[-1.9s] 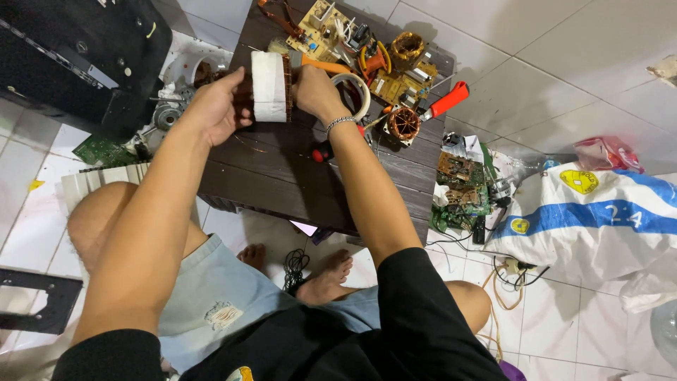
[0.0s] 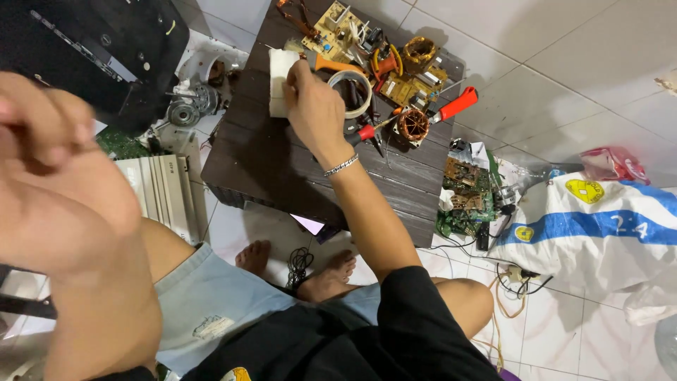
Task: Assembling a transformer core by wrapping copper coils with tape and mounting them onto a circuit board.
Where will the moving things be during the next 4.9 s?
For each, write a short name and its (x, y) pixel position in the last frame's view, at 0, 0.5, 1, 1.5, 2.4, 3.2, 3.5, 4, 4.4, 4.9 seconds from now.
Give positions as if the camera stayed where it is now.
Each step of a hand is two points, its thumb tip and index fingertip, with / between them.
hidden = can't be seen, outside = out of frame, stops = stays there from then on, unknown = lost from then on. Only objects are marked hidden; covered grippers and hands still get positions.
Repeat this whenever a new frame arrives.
thin copper wire strand: hidden hidden (275, 91) (281, 85) (302, 84) (300, 84) (299, 85) (299, 83) (314, 73) (317, 77)
left hand: outside/(19, 120) (114, 310)/(157, 308) (53, 201)/(28, 168) (283, 108)/(263, 88) (277, 111)/(255, 88) (277, 112)/(256, 88) (271, 107)/(255, 90) (219, 73)/(198, 63) (281, 96)/(259, 86) (283, 92)/(258, 83)
right hand: (289, 89)/(296, 81) (270, 88)/(255, 90) (283, 95)/(265, 99) (296, 93)/(281, 96) (314, 87)/(310, 87) (309, 83)/(307, 86) (306, 82)/(302, 81) (304, 84)/(302, 88) (331, 73)/(328, 76) (339, 80)/(333, 81)

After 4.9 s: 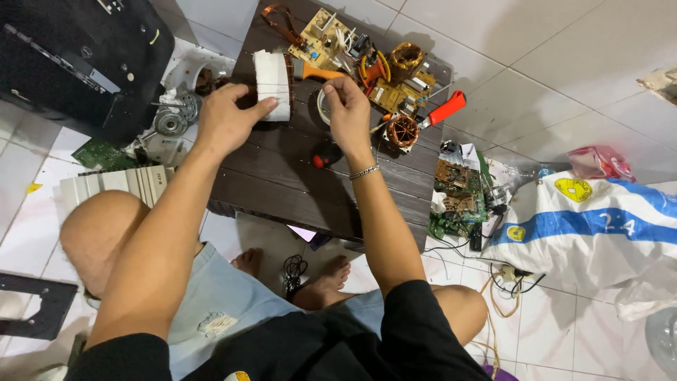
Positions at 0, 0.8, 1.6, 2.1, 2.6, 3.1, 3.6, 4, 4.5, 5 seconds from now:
thin copper wire strand: (307, 85) (305, 87) (291, 93) (275, 101) (260, 92) (248, 84) (250, 88) (225, 93) (253, 58) (283, 90)
left hand: (274, 100)/(248, 92) (274, 103)/(254, 102) (255, 85)/(265, 87) (257, 97)/(262, 96) (249, 97)/(248, 82) (237, 83)/(240, 89) (245, 97)/(252, 106) outside/(17, 119) (173, 79)/(164, 57) (271, 103)/(254, 100)
right hand: (329, 87)/(322, 88) (324, 87)/(318, 85) (295, 98)/(289, 101) (281, 89)/(286, 100) (296, 76)/(295, 73) (278, 89)/(278, 78) (262, 87)/(261, 81) (264, 85)/(266, 83) (275, 87)/(275, 83) (298, 90)/(295, 96)

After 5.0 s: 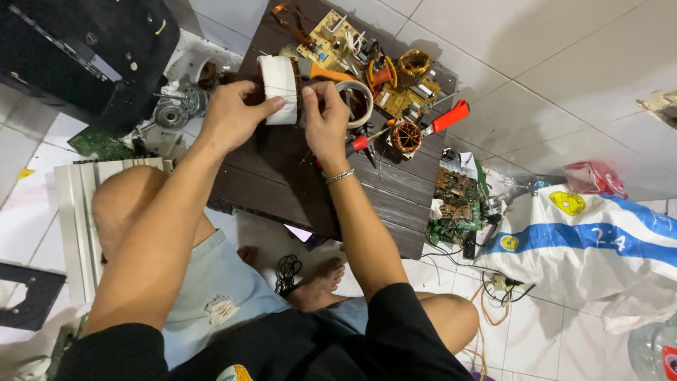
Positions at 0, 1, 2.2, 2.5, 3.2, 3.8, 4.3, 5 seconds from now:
thin copper wire strand: (294, 89) (295, 89) (280, 90) (279, 91) (280, 91) hidden hidden (253, 70)
left hand: (280, 101)/(263, 97) (279, 101)/(264, 101) (260, 94)/(268, 89) (262, 95)/(267, 88) (262, 98)/(266, 93) (264, 95)/(266, 88) (241, 65)/(246, 76) (276, 107)/(303, 109)
right hand: (308, 90)/(305, 96) (308, 83)/(299, 92) (288, 93)/(295, 97) (285, 91)/(294, 98) (289, 92)/(293, 97) (290, 96)/(292, 100) (289, 87)/(286, 94) (263, 37)/(243, 67)

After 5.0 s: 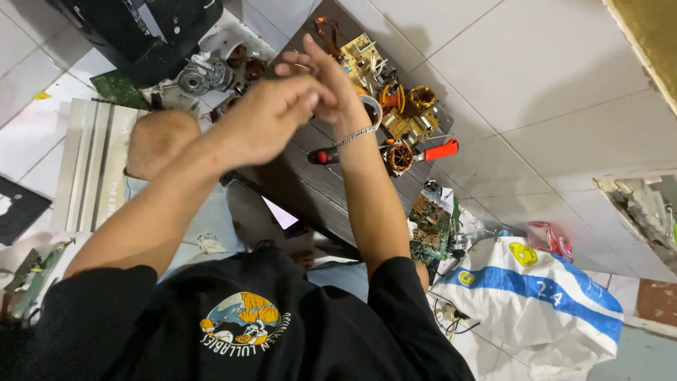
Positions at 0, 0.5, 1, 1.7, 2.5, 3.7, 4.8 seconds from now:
white-taped toroidal transformer core: (300, 89) (296, 92) (298, 95) (304, 93) stops
thin copper wire strand: (297, 65) (289, 66) (303, 73) (320, 81) hidden (334, 96) (321, 93)
left hand: (311, 100)/(331, 108) (285, 99)/(277, 82) (302, 94)/(289, 84) (304, 97)/(291, 88) (304, 98)/(293, 90) stops
right hand: (313, 40)/(286, 59) (303, 64)/(290, 63) (283, 54)/(273, 58) (327, 90)/(316, 86) (332, 93)/(321, 89) (340, 105)/(333, 101) (331, 102)/(326, 99)

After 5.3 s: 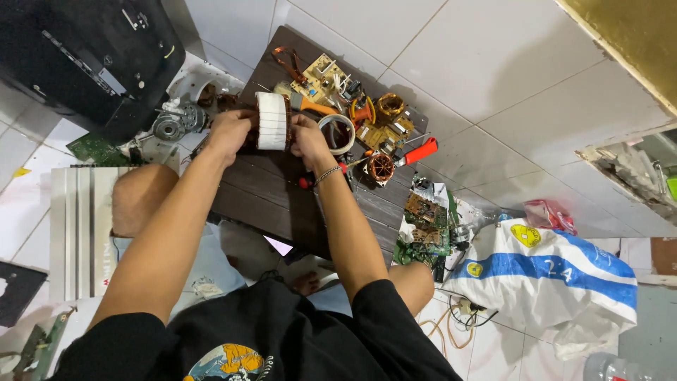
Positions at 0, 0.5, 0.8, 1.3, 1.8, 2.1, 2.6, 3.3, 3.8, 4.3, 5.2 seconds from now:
thin copper wire strand: hidden hidden hidden hidden hidden hidden (247, 119) (261, 114) (276, 118) (269, 106) (256, 83)
left hand: (256, 119)/(262, 115) (258, 124)/(263, 118) (255, 130)/(262, 124) (257, 124)/(259, 129) (256, 128)/(256, 128) (245, 119)/(253, 122) (249, 111)/(250, 121) (251, 114)/(254, 119) (265, 125)/(266, 124) (302, 157)/(298, 144) (268, 120)/(254, 107)
right hand: (290, 126)/(286, 124) (290, 127)/(284, 125) (288, 132)/(285, 126) (283, 132)/(282, 125) (282, 108)/(287, 105) (282, 113)/(286, 106) (280, 119)/(285, 109) (281, 121)/(286, 110) (278, 121)/(289, 115) (278, 107)/(290, 125) (271, 99)/(277, 102)

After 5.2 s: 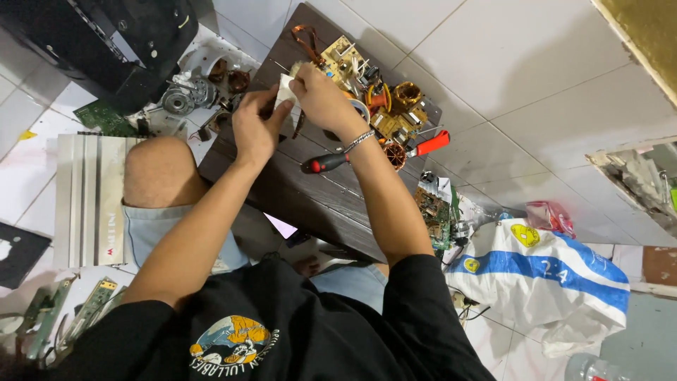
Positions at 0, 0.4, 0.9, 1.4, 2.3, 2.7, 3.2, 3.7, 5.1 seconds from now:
thin copper wire strand: (281, 67) (293, 93) (310, 114) (310, 114) (295, 108) (291, 108) (291, 107) (277, 104) hidden
left hand: (290, 106)/(277, 91) (288, 104)/(277, 85) (288, 108)/(279, 89) (289, 109)/(280, 91) (277, 105)/(284, 100) (280, 109)/(283, 106) (278, 113)/(285, 112) (268, 106)/(273, 105) (301, 121)/(301, 113)
right hand: (295, 84)/(300, 87) (301, 101)/(297, 99) (324, 118)/(320, 116) (323, 116)/(318, 116) (309, 116)/(308, 122) (304, 121)/(301, 122) (313, 111)/(312, 108) (305, 100)/(312, 96) (300, 108)/(311, 115)

